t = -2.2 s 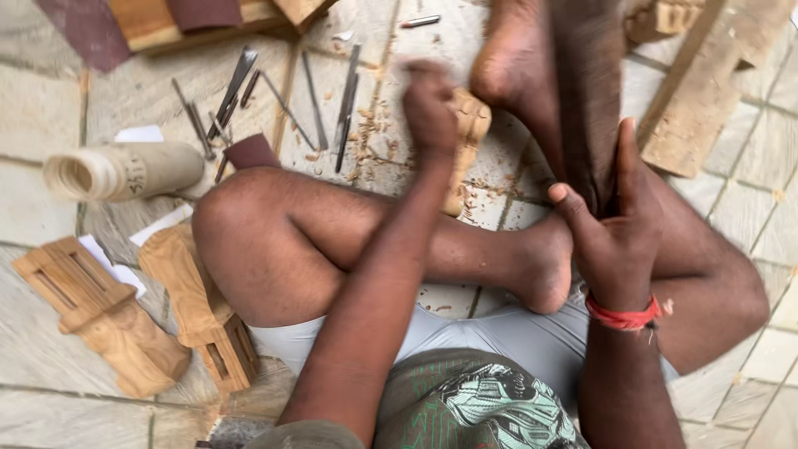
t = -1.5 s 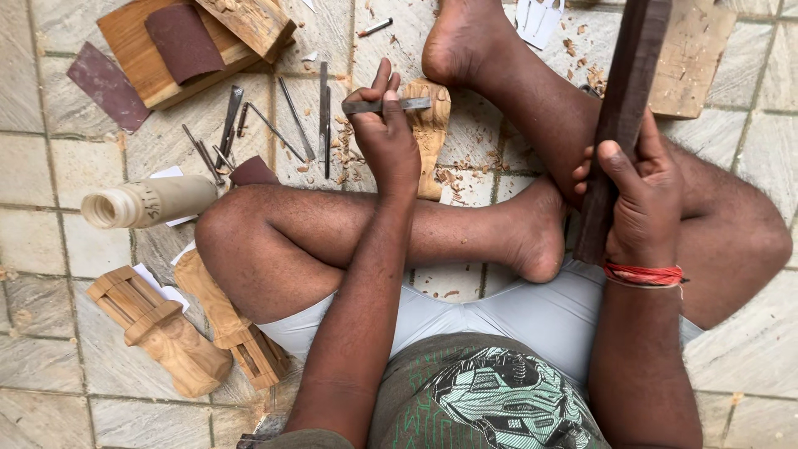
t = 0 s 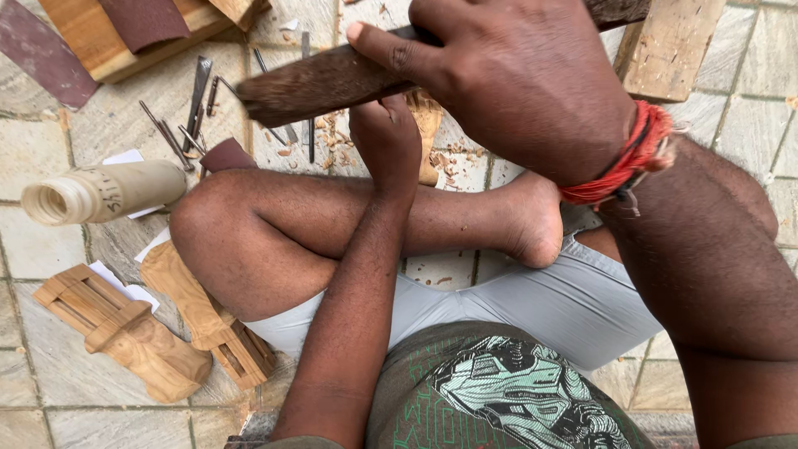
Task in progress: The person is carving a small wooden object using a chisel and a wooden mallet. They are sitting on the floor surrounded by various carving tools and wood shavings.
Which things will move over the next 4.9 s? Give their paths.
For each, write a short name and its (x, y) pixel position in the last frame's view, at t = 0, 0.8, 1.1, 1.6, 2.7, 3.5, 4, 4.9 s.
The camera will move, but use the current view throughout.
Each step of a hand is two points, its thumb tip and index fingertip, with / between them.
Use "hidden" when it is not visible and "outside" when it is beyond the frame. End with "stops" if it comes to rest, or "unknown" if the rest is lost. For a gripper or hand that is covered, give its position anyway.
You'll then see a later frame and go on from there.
dark wooden mallet: (436, 56) (498, 49) (509, 54) (568, 42) (364, 73) (407, 67) (460, 64) (552, 92)
wide flat steel chisel: hidden hidden hidden (388, 85) hidden hidden hidden (362, 34)
left hand: (388, 82)/(388, 82) (409, 80)/(398, 79) (413, 84)/(402, 80) (403, 79)/(404, 77) (380, 92)/(377, 89) (384, 92)/(389, 96) (396, 94)/(395, 103) (381, 54)/(371, 32)
right hand: (406, 69)/(360, 31) (483, 62)/(449, 22) (494, 73)/(475, 26) (557, 98)/(603, 13) (368, 84)/(308, 63) (420, 78)/(375, 51) (456, 76)/(413, 51) (528, 126)/(554, 59)

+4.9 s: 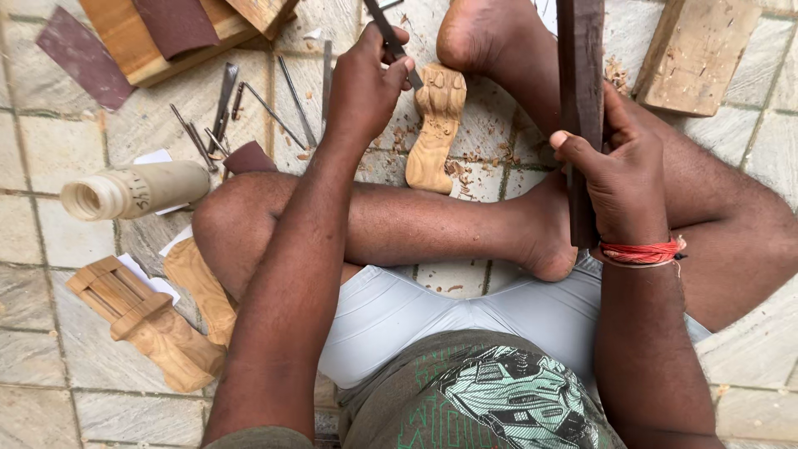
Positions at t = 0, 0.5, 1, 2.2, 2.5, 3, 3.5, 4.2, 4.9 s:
dark wooden mallet: (581, 106) (544, 16) outside outside (512, 11) (509, 32) (497, 22) (507, 50) (501, 49)
wide flat steel chisel: (391, 40) (403, 34) (404, 37) (411, 40) (412, 42) (415, 53) (414, 48) (422, 60) (427, 58)
left hand: (409, 60)/(400, 38) (417, 58)/(405, 48) (420, 62)/(409, 50) (425, 70)/(406, 53) (423, 71)/(405, 55) (424, 69)/(413, 55) (425, 74)/(414, 59) (426, 82)/(414, 62) (423, 84)/(415, 51)
right hand: (555, 138)/(584, 73) (504, 43)/(515, 1) (500, 19)/outside (510, 30)/outside (518, 45)/outside (507, 63)/outside (504, 76)/outside (510, 93)/outside (505, 100)/(518, 13)

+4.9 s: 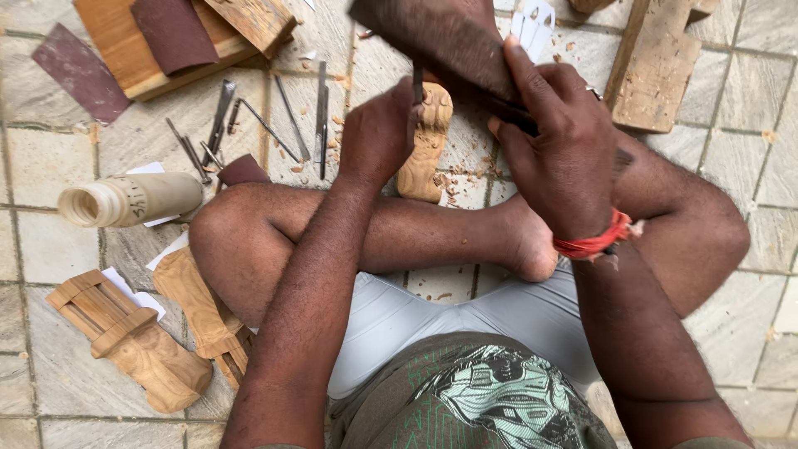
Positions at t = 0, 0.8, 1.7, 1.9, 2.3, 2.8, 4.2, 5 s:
dark wooden mallet: (493, 81) (518, 100) (601, 129) (597, 121) (588, 119) (578, 116) (534, 123) (525, 14)
wide flat steel chisel: (418, 87) (408, 81) (336, 128) (341, 150) stops
thin dark chisel: (324, 132) (324, 132) (324, 132) (324, 132) (331, 137) (344, 112) (402, 65) (415, 66)
left hand: (415, 110)/(407, 81) (411, 116)/(404, 103) (352, 119)/(350, 103) (337, 104)/(326, 105) (340, 140)/(321, 133) (356, 105)/(350, 108) (413, 57)/(412, 55) (427, 61)/(421, 53)
right hand: (495, 126)/(508, 52) (515, 146)/(531, 71) (601, 149)/(584, 132) (601, 145)/(586, 132) (594, 145)/(577, 132) (583, 143)/(569, 129) (527, 158)/(536, 114) (497, 53)/(514, 18)

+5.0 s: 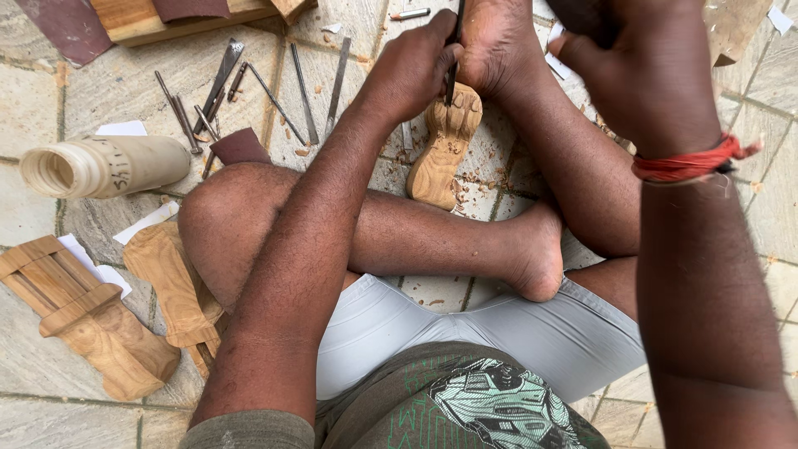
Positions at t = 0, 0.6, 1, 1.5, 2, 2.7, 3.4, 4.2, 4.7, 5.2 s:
dark wooden mallet: (592, 15) (625, 20) (622, 18) (589, 43) (617, 43) (585, 72) (559, 80) (581, 84) (531, 96) (541, 93)
thin dark chisel: (455, 52) (457, 56) (455, 59) (460, 60) (459, 59) (457, 63) (454, 70) (451, 66) (447, 86) (445, 80)
left hand: (460, 49)/(453, 40) (459, 69)/(447, 53) (460, 70)/(450, 54) (464, 72)/(453, 54) (462, 75)/(448, 60) (457, 82)/(446, 63) (448, 80)/(445, 63) (452, 90)/(441, 74) (444, 102)/(443, 80) (436, 104)/(434, 72)
right hand: (553, 52)/(579, 17) (567, 46)/(596, 20) (577, 46)/(597, 10) (590, 89)/(600, 15) (583, 85)/(613, 35) (565, 110)/(604, 17) (567, 123)/(587, 33) (576, 117)/(604, 27) (541, 128)/(554, 57) (540, 135)/(555, 58)

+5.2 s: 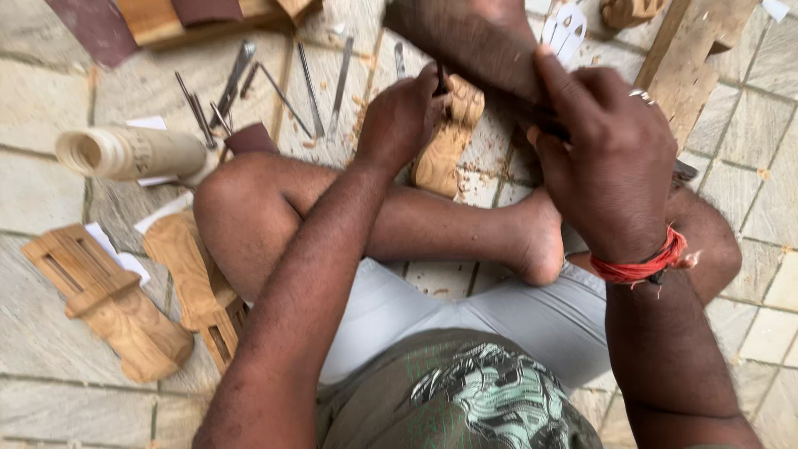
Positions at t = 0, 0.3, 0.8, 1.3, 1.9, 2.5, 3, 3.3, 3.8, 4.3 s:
dark wooden mallet: (530, 87) (514, 95) (513, 71) (563, 76) (594, 81) (607, 136) (596, 155) (607, 131) (630, 54) (604, 59)
thin dark chisel: (441, 82) (440, 95) (446, 82) (460, 81) (464, 79) (440, 96) (478, 66) (477, 68) (473, 71) (482, 70)
left hand: (433, 105)/(431, 75) (441, 109)/(437, 77) (438, 109)/(435, 79) (456, 95)/(452, 81) (464, 99)/(456, 83) (445, 117)/(438, 113) (478, 85)/(473, 62) (476, 82)/(469, 65) (478, 74)/(467, 58) (480, 84)/(469, 69)
right hand: (531, 128)/(541, 54) (522, 131)/(521, 61) (530, 127)/(542, 59) (555, 117)/(572, 43) (568, 122)/(597, 43) (593, 185)/(624, 126) (586, 190)/(597, 150) (586, 161)/(620, 100) (591, 72)/(609, 47) (600, 87)/(616, 63)

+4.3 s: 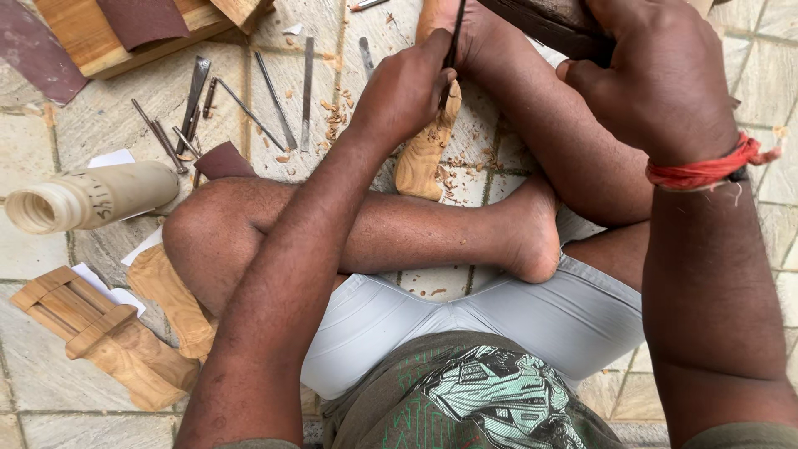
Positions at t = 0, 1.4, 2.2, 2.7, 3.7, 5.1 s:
dark wooden mallet: (580, 31) (647, 126) (648, 124) (637, 119) outside (548, 22)
wide flat steel chisel: (367, 60) (367, 60) (386, 52) (398, 47) (432, 52) (435, 50)
thin dark chisel: (453, 52) hidden (313, 102) stops
left hand: (453, 68)/(440, 52) (366, 113)/(362, 93) (387, 112)/(369, 105) (403, 54)/(403, 35) (434, 57)/(432, 41) (442, 61)/(439, 48)
right hand: (579, 63)/(594, 35) (626, 184)/(642, 134) (651, 154)/(631, 134) (639, 151)/(623, 133) (551, 45)/(583, 24) (547, 63)/(564, 22)

